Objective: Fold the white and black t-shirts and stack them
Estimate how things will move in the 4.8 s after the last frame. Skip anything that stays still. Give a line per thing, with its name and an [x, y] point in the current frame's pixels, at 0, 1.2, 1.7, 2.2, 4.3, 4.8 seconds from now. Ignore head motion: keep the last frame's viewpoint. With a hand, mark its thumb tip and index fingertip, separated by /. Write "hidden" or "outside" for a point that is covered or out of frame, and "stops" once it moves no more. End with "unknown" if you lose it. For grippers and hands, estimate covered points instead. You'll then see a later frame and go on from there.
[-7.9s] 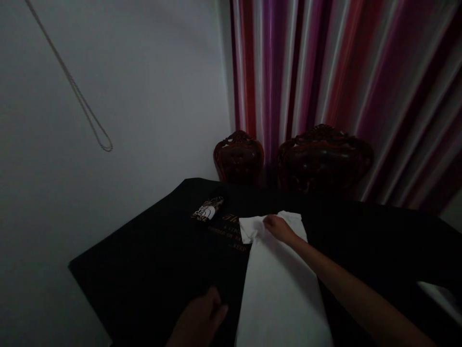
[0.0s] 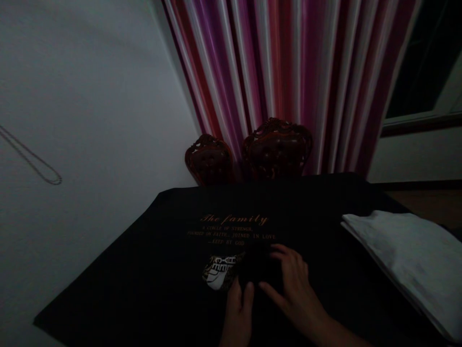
black t-shirt with gold and white graphic: [238, 270] [288, 264] [265, 237] [255, 225] hidden [251, 250]
left hand: [250, 284]/[246, 271] [170, 216]/[177, 211] unknown

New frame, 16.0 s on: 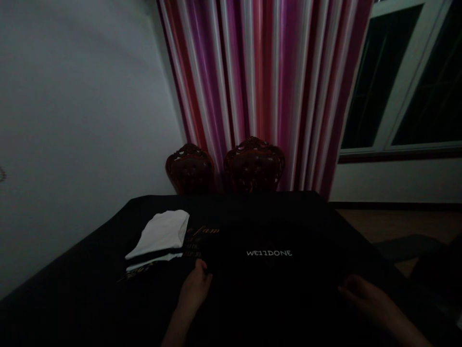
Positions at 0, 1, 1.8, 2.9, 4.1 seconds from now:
black WE11DONE t-shirt: [271, 280] [275, 272] [273, 273] [224, 268] [230, 265]
left hand: [211, 272]/[210, 265] [242, 246]/[236, 234] [335, 325]/[331, 318] [199, 252]/[200, 254] [206, 240]/[205, 239]
right hand: [338, 281]/[343, 284] [325, 241]/[336, 240] [317, 224]/[321, 222] [239, 235]/[238, 233] [223, 256]/[227, 241]

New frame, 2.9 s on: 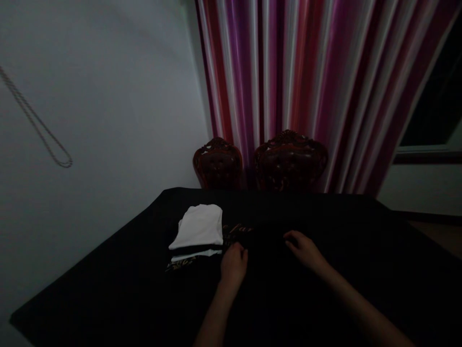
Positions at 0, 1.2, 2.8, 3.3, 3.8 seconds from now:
black WE11DONE t-shirt: [273, 275] [276, 271] [299, 282] [298, 288] [309, 305]
left hand: [243, 252]/[243, 254] [245, 239]/[243, 237] [301, 256]/[300, 243] [277, 346]/[294, 336] [268, 315]/[272, 294]
right hand: [287, 239]/[285, 237] [268, 260]/[270, 243] outside/[268, 303] outside/[333, 345] unknown

